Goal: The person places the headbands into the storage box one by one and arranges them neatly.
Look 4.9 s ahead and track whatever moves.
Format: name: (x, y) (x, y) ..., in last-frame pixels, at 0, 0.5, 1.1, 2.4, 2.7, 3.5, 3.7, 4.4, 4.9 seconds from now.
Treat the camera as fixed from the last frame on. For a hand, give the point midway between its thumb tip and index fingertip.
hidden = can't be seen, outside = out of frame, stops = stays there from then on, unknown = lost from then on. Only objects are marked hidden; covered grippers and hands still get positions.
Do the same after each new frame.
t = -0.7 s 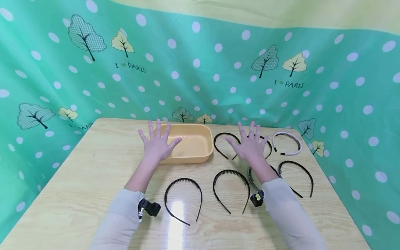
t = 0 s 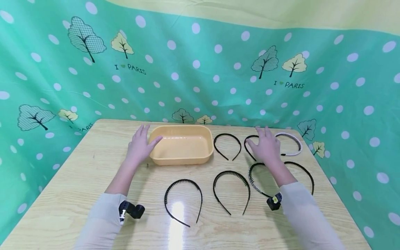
black toothed headband: (294, 163) (294, 163) (294, 163) (294, 163) (293, 162) (292, 161) (292, 161) (292, 154) (290, 148)
left hand: (151, 130) (148, 132) (151, 138) stops
right hand: (251, 133) (264, 136) (279, 148) (288, 162) (286, 162) (287, 163) (289, 163) (295, 157) (292, 151)

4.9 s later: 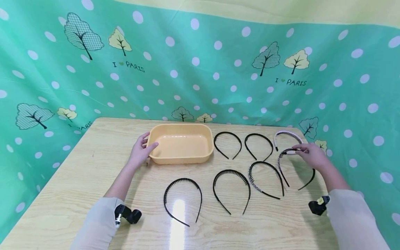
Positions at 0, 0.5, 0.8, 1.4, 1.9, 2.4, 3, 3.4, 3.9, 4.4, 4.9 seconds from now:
black toothed headband: (291, 149) (283, 142) (278, 140) (268, 135) (259, 130) (251, 127) (241, 125) (235, 125) (228, 123) (221, 123) (216, 121)
right hand: (294, 150) (287, 143) (283, 141) (273, 135) (263, 131) (255, 128) (245, 126) (239, 125) (231, 124) (223, 123) (217, 122)

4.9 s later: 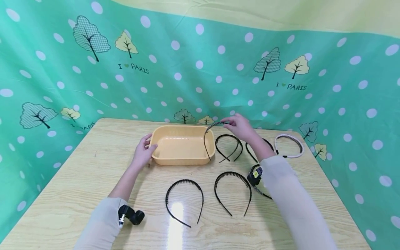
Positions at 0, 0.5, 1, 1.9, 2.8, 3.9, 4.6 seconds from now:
black toothed headband: (219, 123) (211, 121) (205, 120) (195, 121) (186, 129) stops
right hand: (220, 124) (213, 122) (206, 120) (197, 122) (186, 130) (190, 133) (190, 138)

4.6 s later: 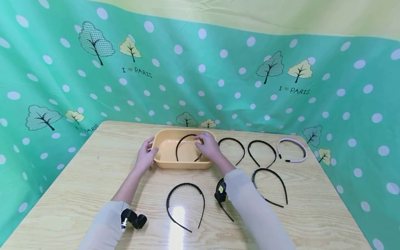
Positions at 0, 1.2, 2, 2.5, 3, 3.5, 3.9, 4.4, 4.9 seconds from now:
right hand: (192, 141) (192, 141) (192, 139) (194, 137) (200, 138) (210, 139) (217, 142) (228, 146) (244, 154)

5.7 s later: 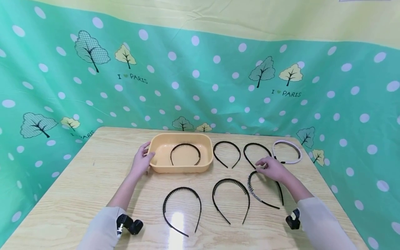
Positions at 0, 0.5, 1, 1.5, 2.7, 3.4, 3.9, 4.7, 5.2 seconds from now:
black toothed headband with pale pattern: (257, 172) (257, 172) (259, 170) (257, 170) (252, 161) (245, 148) (241, 143) (240, 139) (238, 136)
right hand: (255, 168) (261, 172) (263, 174) (263, 175) (266, 168) (262, 159) (261, 154) (259, 150) (257, 147)

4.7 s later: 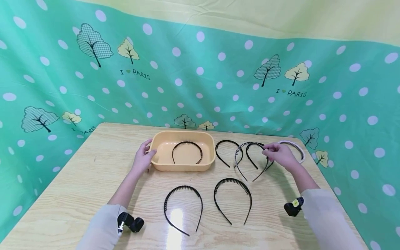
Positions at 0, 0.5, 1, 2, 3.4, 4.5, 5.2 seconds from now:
black toothed headband with pale pattern: (251, 142) (249, 140) (247, 136) (242, 131) (234, 128) (224, 124) (219, 122)
right hand: (262, 150) (261, 147) (259, 145) (255, 140) (246, 137) (236, 133) (232, 132)

